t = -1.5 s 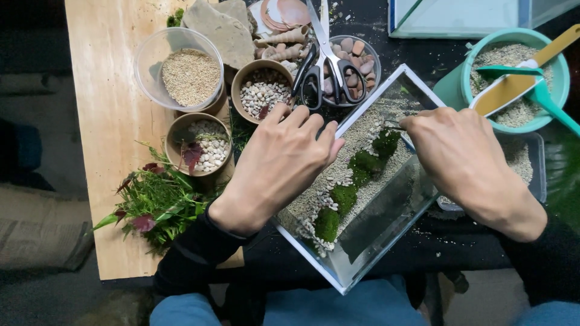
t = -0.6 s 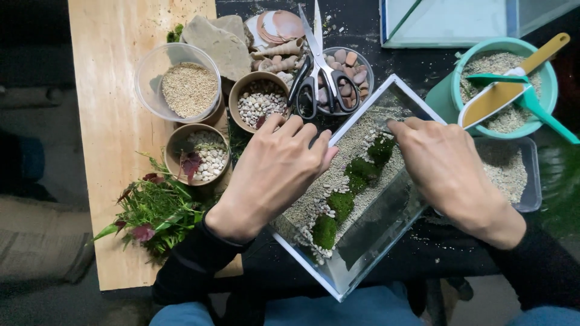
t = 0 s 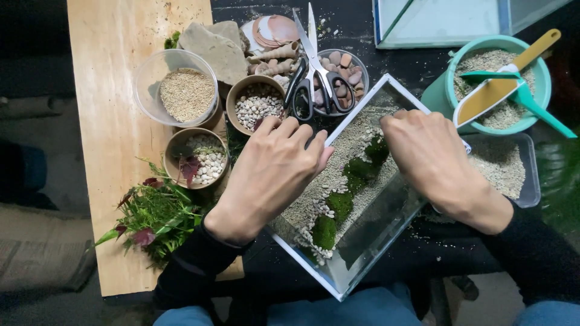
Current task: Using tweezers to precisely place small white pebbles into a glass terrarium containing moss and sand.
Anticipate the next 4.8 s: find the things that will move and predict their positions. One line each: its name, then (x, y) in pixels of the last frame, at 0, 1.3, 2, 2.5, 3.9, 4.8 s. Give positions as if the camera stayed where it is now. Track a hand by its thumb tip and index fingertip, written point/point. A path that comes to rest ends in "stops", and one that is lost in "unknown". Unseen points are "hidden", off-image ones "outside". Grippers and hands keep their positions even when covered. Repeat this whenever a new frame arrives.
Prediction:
metal tweezers: hidden hidden hidden hidden (421, 101) (376, 58)
left hand: (328, 151)/(317, 139) (328, 152)/(318, 135) (327, 152)/(317, 135) (327, 150)/(317, 134) (305, 152)/(307, 150) (340, 159)/(354, 128)
right hand: (415, 134)/(404, 140) (401, 142)/(390, 148) (413, 138)/(400, 141) (384, 137)/(391, 126) (406, 119)/(433, 123) (379, 73)/(391, 73)

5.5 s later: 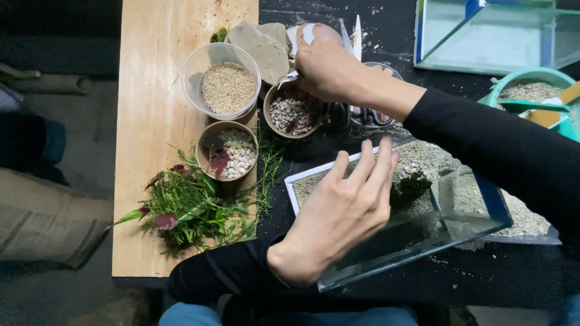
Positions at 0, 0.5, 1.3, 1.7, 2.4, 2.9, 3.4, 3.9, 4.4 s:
metal tweezers: (289, 79) (290, 80) (413, 54) (417, 59) (417, 51) (423, 50) (383, 85) (261, 102) (238, 121)
brown paper cup of small pebbles: (293, 110) (289, 116) (387, 88) (397, 89) (391, 83) (395, 84) (387, 79) stops
small dark red leaf: (290, 127) (283, 133) (363, 105) (374, 105) (366, 99) (366, 99) (374, 89) hidden hidden
left hand: (378, 188)/(393, 150) (375, 187)/(389, 155) (374, 187)/(390, 151) (371, 184)/(388, 153) (375, 182)/(371, 166) (371, 182)/(367, 172) (379, 178)/(407, 144) (371, 204)/(362, 221) (372, 202)/(364, 217)
right hand: (302, 81)/(316, 81) (300, 80)/(299, 72) (413, 67)/(423, 74) (418, 70)/(427, 87) (415, 63)/(415, 74) (405, 63)/(437, 79) (374, 100)/(383, 98) (269, 111)/(259, 108) (258, 125)/(232, 113)

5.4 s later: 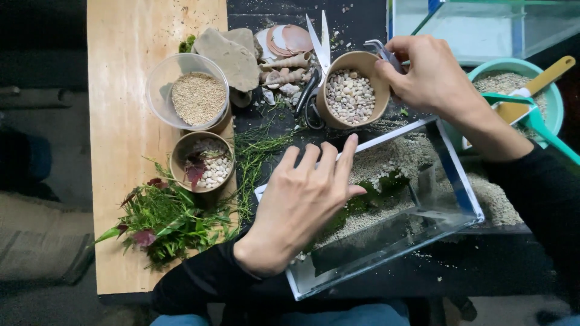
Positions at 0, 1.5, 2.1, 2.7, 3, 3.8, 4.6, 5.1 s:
metal tweezers: (384, 53) (359, 96) (373, 92) hidden hidden (424, 153) (367, 89) (376, 87)
left hand: (362, 185)/(351, 131) (339, 142)/(315, 142) (337, 142)/(313, 147) (337, 143)/(312, 149) stops
right hand: (379, 62)/(385, 77) (351, 102)/(353, 83) (370, 102)/(370, 83) (399, 189)/(377, 189) (387, 191)/(370, 187) (414, 168)/(396, 142) (357, 95)/(357, 81) (371, 93)/(369, 82)

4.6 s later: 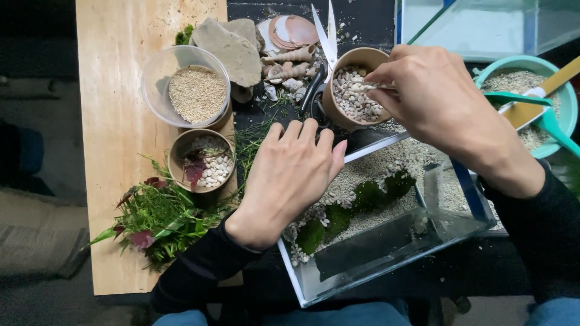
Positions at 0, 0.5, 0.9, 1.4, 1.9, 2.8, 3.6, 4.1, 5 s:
metal tweezers: (379, 87) (388, 85) (392, 93) (400, 95) (388, 97) hidden hidden hidden hidden
right hand: (368, 94)/(367, 79) (383, 92)/(381, 80) (378, 102)/(377, 88) (386, 102)/(386, 86) (384, 107)/(380, 90) (405, 192)/(393, 193) (394, 188)/(390, 188) (388, 183)/(392, 187) (384, 187)/(385, 187)

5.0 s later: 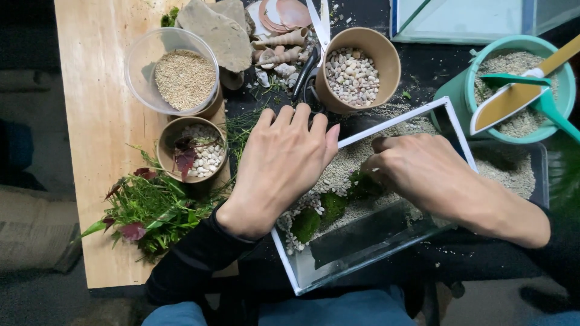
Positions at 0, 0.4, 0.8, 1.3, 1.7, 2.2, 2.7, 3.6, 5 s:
metal tweezers: hidden hidden hidden hidden hidden (417, 159) (389, 67) (381, 58) (412, 173)
right hand: (379, 173)/(380, 174) (381, 180)/(385, 179) (384, 179)/(381, 179) (380, 169)/(366, 172) (378, 175)/(360, 174) (420, 173)/(396, 153) (380, 76)/(382, 58) (370, 67)/(374, 51) (430, 188)/(418, 166)

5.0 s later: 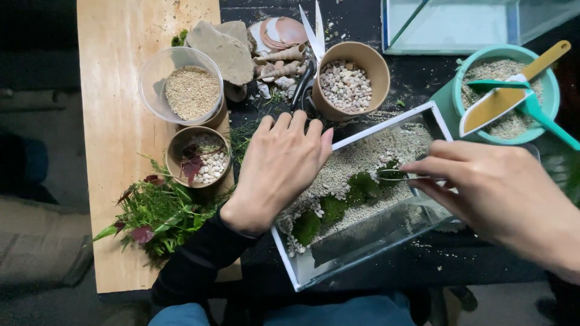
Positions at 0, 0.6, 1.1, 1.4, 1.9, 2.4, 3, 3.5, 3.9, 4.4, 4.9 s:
metal tweezers: (403, 175) hidden hidden hidden hidden hidden hidden hidden (370, 181) (391, 77) (377, 71)
right hand: (421, 189)/(409, 168) (373, 177)/(383, 179) (371, 182)/(378, 177) (367, 185)/(371, 179) (366, 184)/(370, 177) (364, 178)/(372, 187) (362, 184)/(371, 185) (366, 183)/(377, 187) (370, 190)/(359, 176) (383, 90)/(381, 71) (370, 81)/(372, 66)

